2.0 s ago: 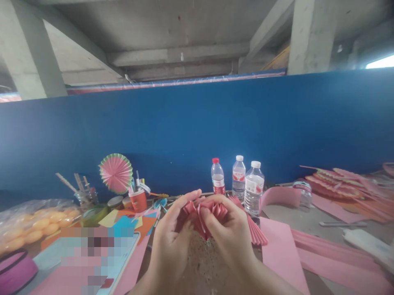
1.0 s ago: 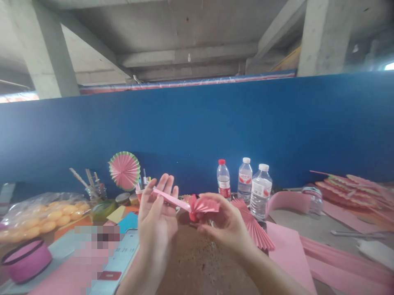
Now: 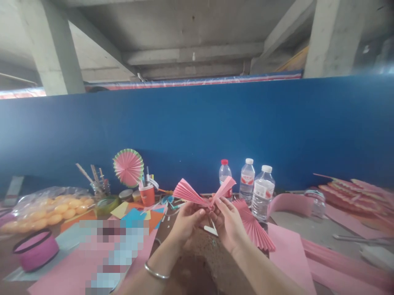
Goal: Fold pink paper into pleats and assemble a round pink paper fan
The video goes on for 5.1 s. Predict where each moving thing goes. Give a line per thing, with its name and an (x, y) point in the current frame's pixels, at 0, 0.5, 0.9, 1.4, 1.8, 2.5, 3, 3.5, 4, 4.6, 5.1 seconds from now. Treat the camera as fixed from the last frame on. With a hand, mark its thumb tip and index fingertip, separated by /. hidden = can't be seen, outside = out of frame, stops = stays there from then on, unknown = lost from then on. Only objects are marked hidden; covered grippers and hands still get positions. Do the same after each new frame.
small pink pleated paper fan: (206, 200) (206, 197) (205, 197) (206, 191) stops
left hand: (207, 210)/(207, 204) (204, 203)/(202, 200) (203, 201)/(200, 200) (206, 205)/(205, 202) (206, 205)/(205, 202) (208, 205)/(208, 201) (208, 206)/(208, 201) (208, 206)/(209, 200) (209, 206)/(210, 201) (208, 206)/(209, 205) (208, 207)/(208, 205)
right hand: (216, 199)/(214, 199) (211, 203)/(211, 204) (211, 206)/(211, 201) (211, 205)/(209, 202) (211, 205)/(209, 203) (211, 204)/(210, 204) (210, 204)/(209, 204) (210, 205)/(209, 204) (210, 205)/(209, 204) (209, 205)/(210, 206) (208, 206)/(208, 207)

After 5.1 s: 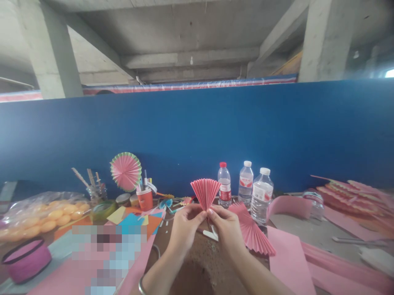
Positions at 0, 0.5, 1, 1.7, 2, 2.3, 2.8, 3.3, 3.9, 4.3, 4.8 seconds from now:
small pink pleated paper fan: (205, 193) (205, 193) (217, 204) (215, 206) (197, 191) (192, 199) (204, 200) (189, 191) (201, 198) (198, 195) (231, 203)
large pink pleated paper fan: (252, 229) (252, 229) (252, 229) (252, 229) (252, 229) (249, 229) (241, 221) (233, 175) (213, 190) (189, 181) (187, 187)
left hand: (207, 212)/(206, 210) (202, 215)/(205, 210) (213, 217)/(213, 217) (210, 216)/(211, 221) (201, 206)/(201, 206) (207, 213)/(205, 218) (211, 218)/(209, 213) (198, 204)/(197, 205) (210, 214)/(211, 218) (201, 208)/(199, 210) (199, 208)/(194, 200)
right hand: (207, 210)/(207, 212) (203, 212)/(198, 212) (214, 203)/(212, 202) (218, 200)/(216, 200) unknown

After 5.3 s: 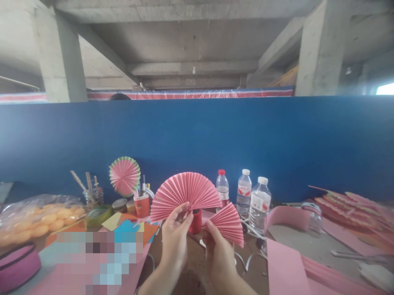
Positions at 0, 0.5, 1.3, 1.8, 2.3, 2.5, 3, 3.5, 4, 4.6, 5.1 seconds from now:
small pink pleated paper fan: (227, 223) (226, 224) (227, 204) (230, 205) (230, 199) (221, 203) (221, 204) (217, 206) (216, 206) (214, 207) (212, 208)
large pink pleated paper fan: (185, 193) (193, 193) (184, 221) (187, 209) (193, 240) (190, 244) (184, 246) (183, 244) (182, 244) stops
left hand: (192, 213)/(187, 204) (193, 214)/(189, 207) (188, 222)/(193, 209) (195, 224)/(199, 213) (172, 203)/(183, 209) (178, 205)/(187, 204) (186, 207)/(185, 202) (182, 206)/(181, 200) (183, 206)/(182, 200) (184, 207)/(184, 201) (185, 209)/(185, 202)
right hand: (208, 222)/(210, 223) (207, 222)/(208, 217) (217, 209)/(211, 209) (217, 210)/(208, 209) (219, 206)/(221, 203) (209, 213)/(212, 210) (208, 212)/(211, 210) (204, 220)/(206, 220) (201, 222)/(206, 220) stops

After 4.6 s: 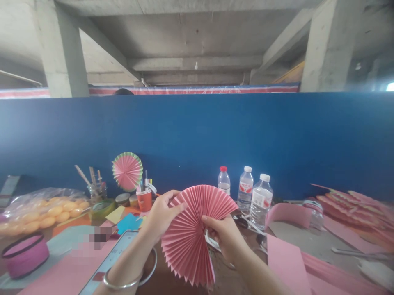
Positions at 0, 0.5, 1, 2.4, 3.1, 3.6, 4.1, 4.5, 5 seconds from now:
small pink pleated paper fan: (216, 202) (214, 203) (215, 203) (199, 188) (194, 182) (194, 183) (200, 198) (201, 199) (199, 190)
large pink pleated paper fan: (184, 236) (184, 237) (186, 237) (177, 224) (173, 219) (174, 221) (178, 232) (179, 237) (184, 229)
left hand: (186, 202)/(186, 196) (187, 203)/(187, 197) (186, 199)/(186, 196) (165, 190)/(162, 184) (162, 187)/(159, 183) (163, 188)/(159, 182) (172, 194)/(170, 188) (173, 194)/(172, 189) (169, 192)/(167, 187)
right hand: (202, 217)/(207, 214) (201, 218)/(205, 215) (201, 219)/(204, 217) (216, 205)/(216, 206) (207, 217)/(206, 213) (209, 225)/(207, 226) (212, 211)/(210, 213) (215, 207)/(213, 205) (218, 205)/(216, 206)

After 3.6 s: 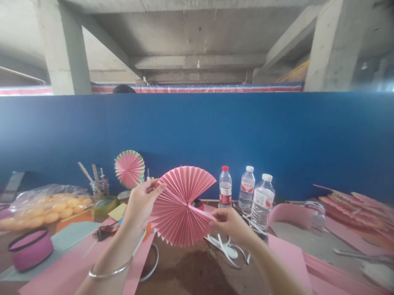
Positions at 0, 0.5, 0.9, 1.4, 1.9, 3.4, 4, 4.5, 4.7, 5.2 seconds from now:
small pink pleated paper fan: (196, 181) (202, 196) (203, 197) (201, 189) (206, 202) (210, 208) (212, 214) (226, 208) (222, 216) (221, 216)
large pink pleated paper fan: (176, 219) (180, 230) (181, 234) (186, 227) (200, 238) (210, 249) (211, 264) outside stops
thin white tape roll: (220, 237) (220, 237) (220, 237) (220, 237) (220, 237) (220, 237) (220, 237) (220, 237) (220, 237) (210, 227)
left hand: (166, 186)/(161, 180) (174, 191)/(172, 186) (175, 192)/(174, 187) (171, 190)/(169, 185) (184, 216)/(184, 212) (187, 220)/(186, 219) (192, 240)/(185, 215) (191, 260)/(198, 242) (193, 258)/(199, 243) (192, 241)/(195, 242)
right hand: (210, 224)/(208, 224) (214, 210)/(212, 211) (217, 206)/(215, 203) (220, 204)/(218, 204) (224, 212)/(223, 210) (231, 218)/(230, 219) (233, 225)/(233, 224) (244, 216)/(247, 215) (232, 222)/(232, 217) (221, 227)/(218, 229)

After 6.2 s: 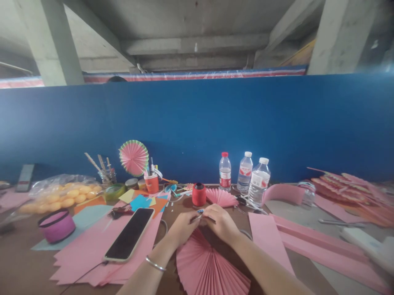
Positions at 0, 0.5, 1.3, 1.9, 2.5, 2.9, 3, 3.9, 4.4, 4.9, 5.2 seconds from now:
large pink pleated paper fan: (207, 266) (207, 266) (207, 266) (220, 270) (205, 242) (198, 256) (199, 257) (203, 220) (197, 215) (194, 219) (191, 221)
thin white tape roll: (199, 213) (200, 214) (193, 205) (180, 210) stops
short strip of white tape: hidden hidden (218, 207) (210, 200) (211, 205) (209, 203) (208, 203) (209, 199) (207, 202) (202, 213) (203, 215)
left hand: (199, 220)/(203, 224) (199, 221)/(202, 228) (189, 206)/(193, 210) (219, 253)/(224, 238) (189, 267)/(211, 244) (195, 242)/(204, 244) (199, 251)/(207, 241) (199, 224)/(202, 230) (193, 218)/(194, 217) (191, 225)/(196, 221) (190, 228)/(195, 222)
right hand: (205, 218)/(203, 220) (202, 220)/(208, 221) (209, 211)/(218, 208) (217, 203)/(213, 199) (212, 209)/(218, 210) (209, 211)/(214, 205) (208, 212)/(213, 204) (210, 212)/(213, 200) (205, 212)/(209, 202) (196, 217)/(203, 215) (194, 218)/(204, 216)

